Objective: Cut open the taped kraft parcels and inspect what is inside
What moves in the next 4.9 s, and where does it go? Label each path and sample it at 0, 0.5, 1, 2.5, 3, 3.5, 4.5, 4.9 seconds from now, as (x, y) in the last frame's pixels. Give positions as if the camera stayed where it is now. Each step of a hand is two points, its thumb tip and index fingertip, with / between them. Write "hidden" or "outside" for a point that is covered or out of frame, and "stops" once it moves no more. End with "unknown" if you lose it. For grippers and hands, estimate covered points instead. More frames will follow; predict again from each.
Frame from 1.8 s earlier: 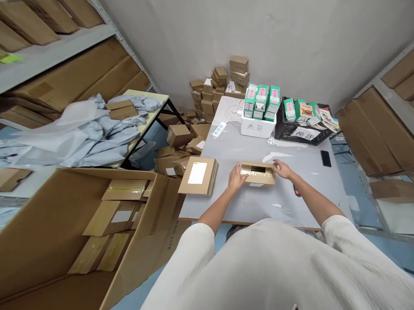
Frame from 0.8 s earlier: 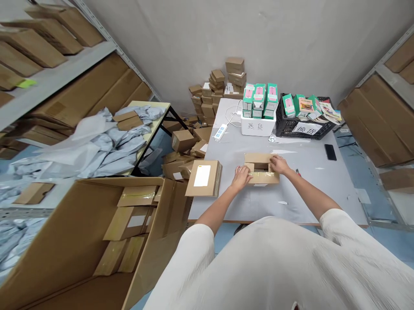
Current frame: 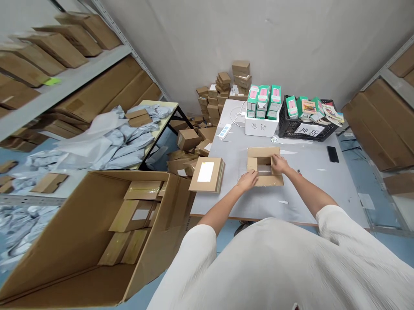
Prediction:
left hand: (256, 178)/(258, 177) (256, 178)/(261, 172) (254, 179)/(250, 160) (252, 181)/(252, 157) stops
right hand: (272, 165)/(271, 156) (271, 169)/(270, 157) (270, 169)/(270, 157) (268, 167)/(265, 167) unknown

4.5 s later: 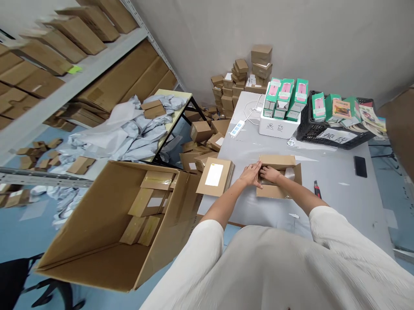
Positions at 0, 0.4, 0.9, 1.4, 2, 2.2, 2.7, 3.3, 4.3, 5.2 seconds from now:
kraft cardboard box with white paper lining: (277, 176) (277, 176) (276, 175) (278, 170) (279, 155) (281, 153) stops
pink illustrated booklet pack: (268, 175) (269, 176) (276, 168) (282, 161) (287, 155) (290, 152) (276, 166) (277, 174) (276, 173) (279, 170)
left hand: (264, 189)/(263, 161) (263, 188)/(263, 160) (264, 187)/(264, 160) (266, 183)/(265, 158) (268, 164)/(264, 149) (270, 162)/(266, 152) (275, 164)/(270, 165) (276, 172)/(271, 170) (272, 166)/(272, 169) (277, 168)/(274, 167)
right hand: (265, 177)/(263, 178) (273, 178)/(266, 174) (281, 168)/(278, 166) (293, 159)/(292, 161) (297, 157)/(295, 157) (299, 155)/(296, 154) (280, 180)/(276, 175) (283, 177)/(281, 176) (283, 175)/(283, 169) (283, 173)/(283, 173)

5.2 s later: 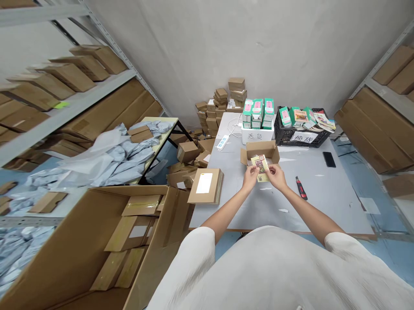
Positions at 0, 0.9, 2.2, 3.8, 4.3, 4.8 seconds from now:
pink illustrated booklet pack: (261, 168) (255, 172) (273, 166) (301, 116) stops
left hand: (259, 167)/(256, 167) (247, 164)/(249, 169) (269, 175)/(268, 172) unknown
right hand: (264, 170)/(265, 170) (262, 177)/(262, 176) (280, 178)/(279, 172) (301, 126)/(297, 126) (298, 136)/(294, 130) (294, 138)/(290, 132)

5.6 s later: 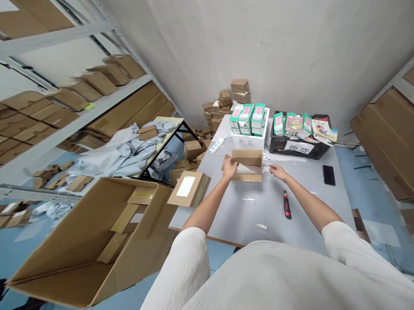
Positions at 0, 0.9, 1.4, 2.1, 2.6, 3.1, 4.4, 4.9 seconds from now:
kraft cardboard box with white paper lining: (246, 165) (252, 169) (254, 170) (233, 158) (203, 158) (183, 153) (190, 163) (190, 163)
taped kraft parcel with white label: (189, 189) (189, 189) (189, 189) (189, 189) (189, 189) (189, 189) (204, 192) (233, 194)
left hand: (235, 162)/(235, 158) (234, 167)/(237, 174) (237, 171)/(238, 177) (207, 167)/(212, 167) (169, 167)/(175, 165) (152, 165)/(154, 163) (206, 193)/(206, 186) (230, 192)/(231, 186)
right hand: (268, 169)/(267, 166) (263, 170)/(262, 173) (264, 173)/(264, 175) (236, 164)/(239, 163) (197, 161)/(202, 160) (177, 154)/(185, 151) (221, 181)/(224, 174) (250, 187)/(253, 180)

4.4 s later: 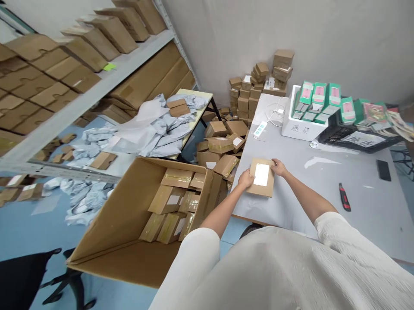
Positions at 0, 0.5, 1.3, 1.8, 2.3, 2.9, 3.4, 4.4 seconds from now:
taped kraft parcel with white label: (261, 177) (294, 181) (314, 181) (307, 181) (307, 181) (312, 171) (311, 176) (311, 164)
left hand: (257, 177)/(254, 170) (282, 178)/(280, 172) (292, 181)/(284, 178) (287, 176)/(281, 164) (294, 173)/(282, 161) (290, 163)/(285, 159) (287, 167)/(284, 166) (290, 169)/(282, 160)
right hand: (271, 166)/(271, 159) (303, 174)/(302, 168) (321, 176)/(318, 168) (315, 179)/(313, 178) (316, 172)/(317, 170) (325, 168)/(324, 165) (324, 175)/(319, 176) (321, 171)/(321, 169)

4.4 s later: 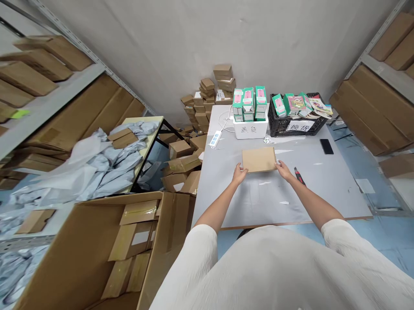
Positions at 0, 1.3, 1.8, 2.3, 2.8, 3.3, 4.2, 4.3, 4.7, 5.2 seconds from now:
taped kraft parcel with white label: (259, 159) (261, 163) (263, 163) (262, 163) (250, 160) (243, 163) (262, 161) (259, 161) (249, 161) (246, 165)
left hand: (248, 169)/(240, 162) (248, 162)/(242, 154) (251, 171)/(247, 163) (253, 170)/(251, 163) (250, 160)/(255, 154) (232, 164)/(235, 158) (258, 164)/(263, 160) (259, 163)/(263, 159) (248, 161)/(245, 159) (229, 170)/(231, 165)
right hand: (274, 163)/(277, 160) (276, 157)/(279, 152) (278, 166)/(278, 163) (276, 164)/(276, 161) (257, 164)/(254, 158) (253, 164)/(252, 158) (273, 163)/(272, 156) (270, 162)/(269, 154) (260, 166)/(257, 159) (259, 171)/(258, 167)

